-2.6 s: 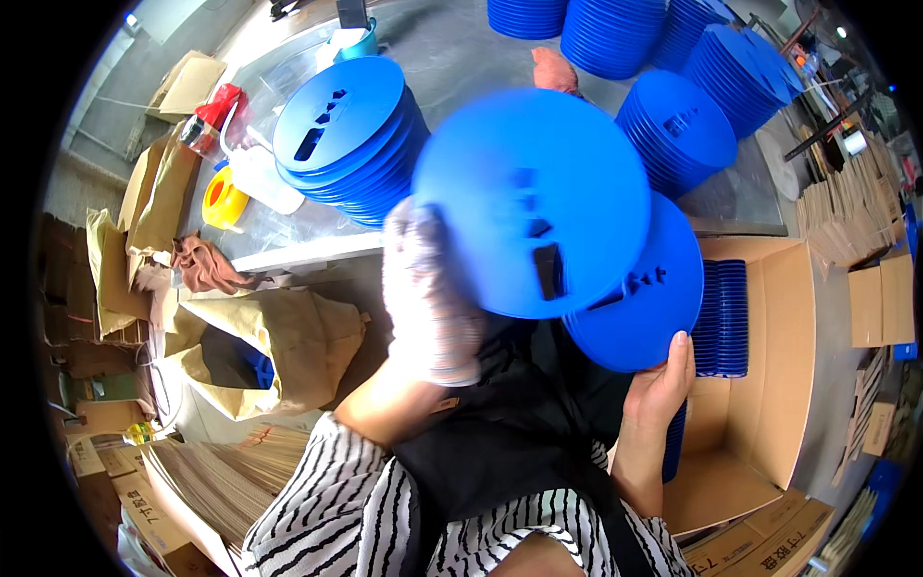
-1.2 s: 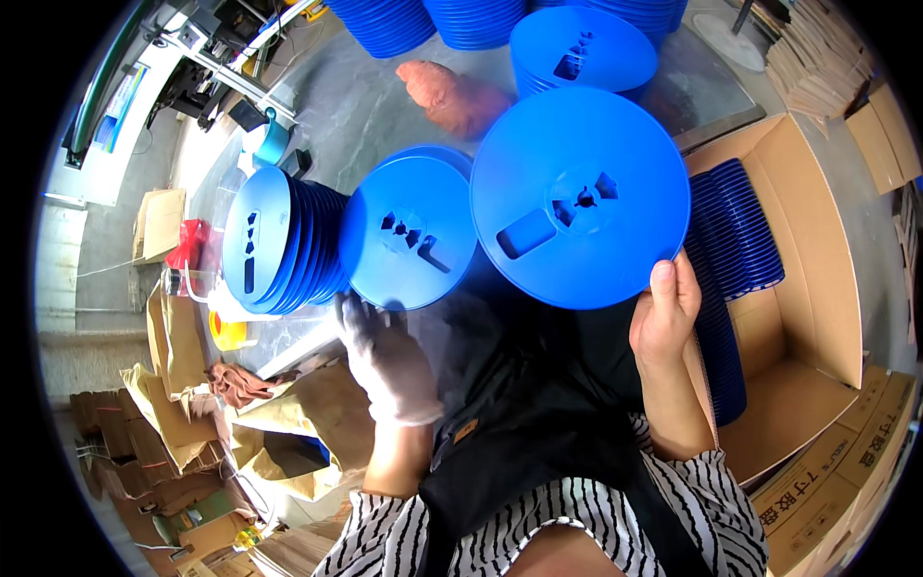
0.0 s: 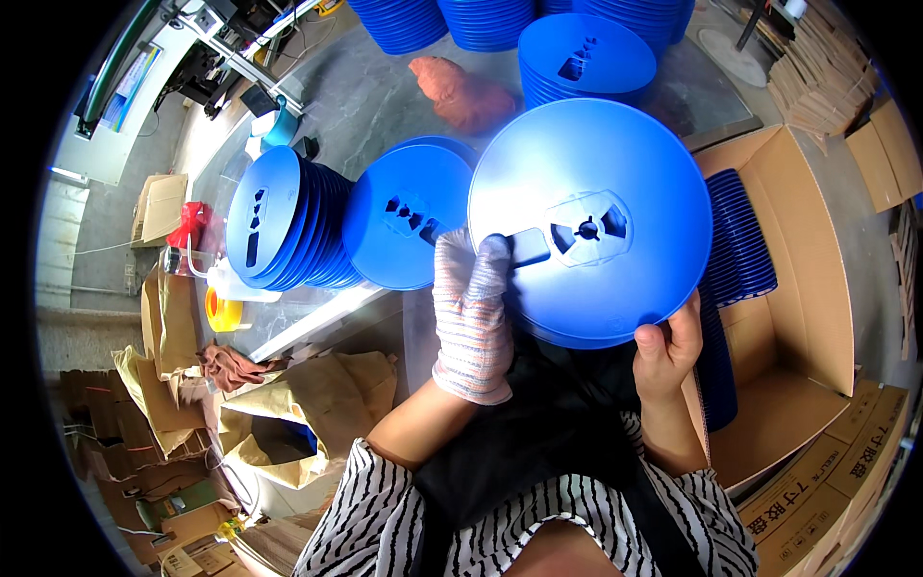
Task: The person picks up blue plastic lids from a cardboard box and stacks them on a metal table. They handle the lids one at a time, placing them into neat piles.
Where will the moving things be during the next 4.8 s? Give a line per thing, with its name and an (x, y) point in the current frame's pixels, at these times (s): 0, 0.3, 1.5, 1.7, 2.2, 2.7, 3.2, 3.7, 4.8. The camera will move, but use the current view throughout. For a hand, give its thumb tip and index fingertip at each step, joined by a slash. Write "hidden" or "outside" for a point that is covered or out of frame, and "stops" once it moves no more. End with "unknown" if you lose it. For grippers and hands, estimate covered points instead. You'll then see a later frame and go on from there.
blue plastic lid: (588, 224) (585, 230) (509, 185) (483, 187) (415, 290) (401, 229) (418, 209) stops
blue plastic lid: hidden hidden (643, 244) (623, 235) (651, 195) (634, 204) (620, 206) (606, 218) (401, 312)
stack of blue plastic lids: (588, 235) (587, 240) (607, 294) (597, 285) (613, 268) (613, 275) (599, 279) (592, 291) (638, 292)
left hand: (497, 237)/(493, 232) (471, 237)/(486, 233) (433, 244)/(436, 211) (400, 259)/(435, 218) (357, 339)/(374, 314) (362, 278)/(380, 258) (433, 332)/(397, 291) (478, 335)/(475, 287) (332, 350)/(350, 320)
right hand: (636, 335)/(649, 275) (626, 341)/(639, 286) (639, 311)/(666, 266) (652, 293)/(668, 252) (687, 282)/(723, 247) (681, 290)/(729, 256) (670, 293)/(719, 255) (665, 302)/(714, 262) (698, 312)/(710, 283)

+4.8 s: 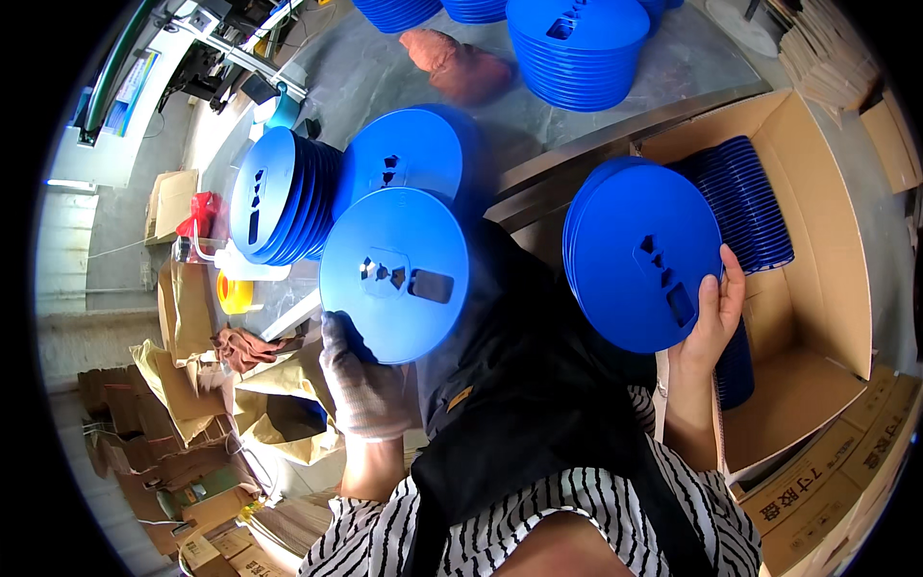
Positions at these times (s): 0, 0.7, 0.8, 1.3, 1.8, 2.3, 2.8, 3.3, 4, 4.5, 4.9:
blue plastic lid: (394, 274) (403, 186) stops
stack of blue plastic lids: (645, 255) (626, 246) (622, 246) (590, 285) (558, 316) (567, 338) (570, 332) (579, 330) (587, 327) (601, 300) (615, 237)
left hand: (331, 317)/(350, 288) (322, 241)/(354, 212) (333, 255)/(366, 230) (494, 247)/(553, 239) (492, 253)/(531, 238) (535, 275)/(559, 261) (533, 269)/(555, 257) (536, 258)/(564, 248) (577, 244)/(609, 247) (501, 227)/(539, 216) (577, 291)/(546, 246)
right hand: (709, 276)/(721, 247) (701, 274)/(714, 241) (699, 274)/(712, 241) (680, 290)/(705, 248) (622, 332)/(635, 277) (643, 370)/(623, 298) (691, 355)/(642, 285) (672, 299)/(632, 301) (632, 336)/(624, 310) (647, 302)/(638, 282) (634, 283)/(653, 259)

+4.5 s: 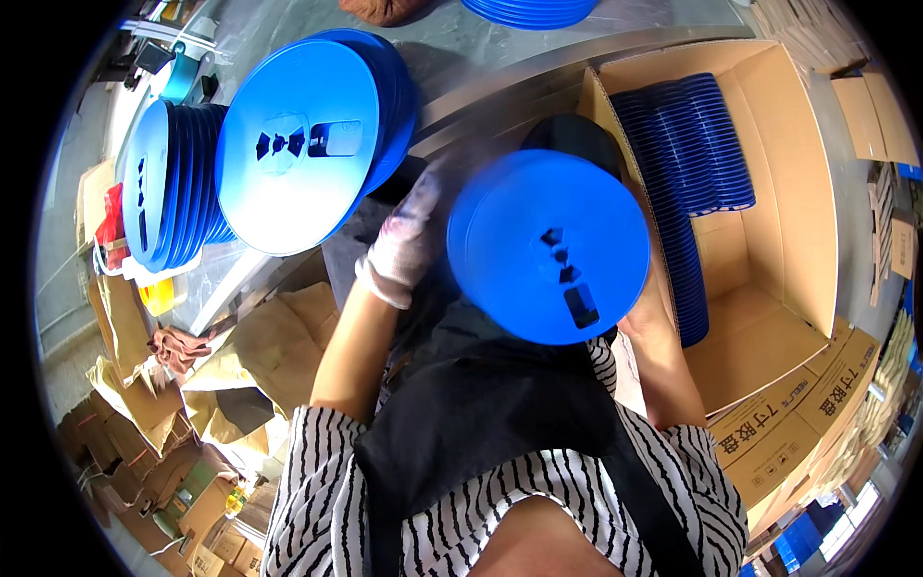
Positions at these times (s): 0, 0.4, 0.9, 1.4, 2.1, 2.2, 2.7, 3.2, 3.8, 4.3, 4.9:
stack of blue plastic lids: (551, 248) (570, 180) (640, 148) (695, 154) (615, 193) (618, 191) (679, 160) (653, 166) (564, 187) (559, 178) (550, 180)
blue plastic lid: hidden (571, 185) (549, 197) (493, 202) hidden hidden hidden hidden hidden hidden hidden
blue plastic lid: hidden hidden (633, 143) (694, 149) (539, 194) (541, 194) (501, 196) (514, 205) hidden hidden hidden
left hand: (425, 176)/(473, 154) (527, 254)/(483, 190) (494, 254)/(478, 196) (446, 250)/(447, 201) (489, 208)/(479, 156) (502, 213)/(482, 162) (470, 225)/(478, 186) (477, 226)/(488, 190) (516, 222)/(487, 166) (525, 227)/(486, 176) (525, 232)/(488, 185)
right hand: (605, 252)/(594, 227) (593, 235)/(615, 206) (646, 222)/(660, 197) (704, 219)/(719, 200) (613, 232)/(625, 199) (628, 228)/(632, 198) (727, 228)/(717, 193) (712, 223)/(690, 188) (652, 196)/(683, 177) (544, 240)/(627, 186) (560, 238)/(614, 181)

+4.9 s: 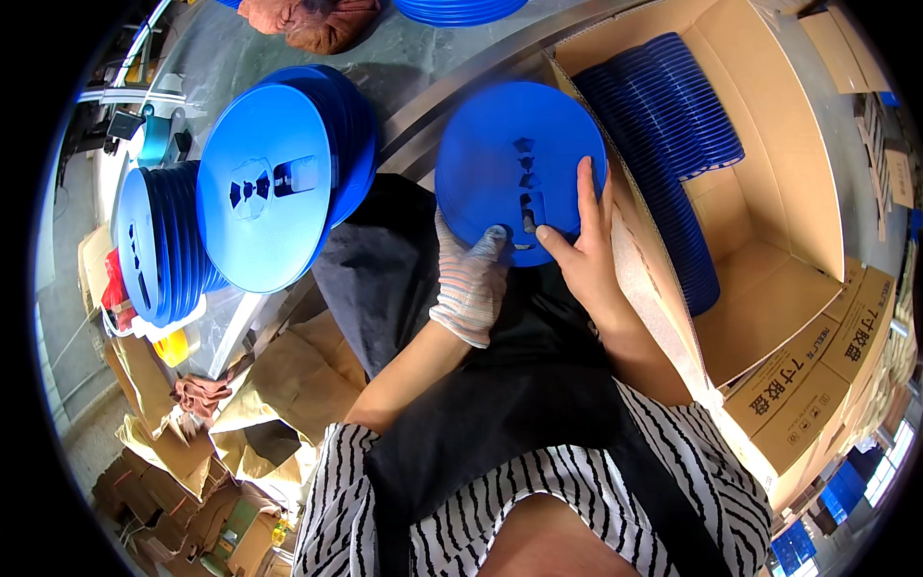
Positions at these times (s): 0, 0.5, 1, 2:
stack of blue plastic lids: (522, 172) (535, 170) (557, 189) (244, 169)
left hand: (505, 228)/(463, 188) (503, 233)/(461, 181) (503, 269)/(465, 181) (258, 260)/(233, 258)
right hand: (544, 227)/(587, 160) (640, 212)/(636, 156) (674, 217)/(642, 162) (311, 20)/(294, 18)

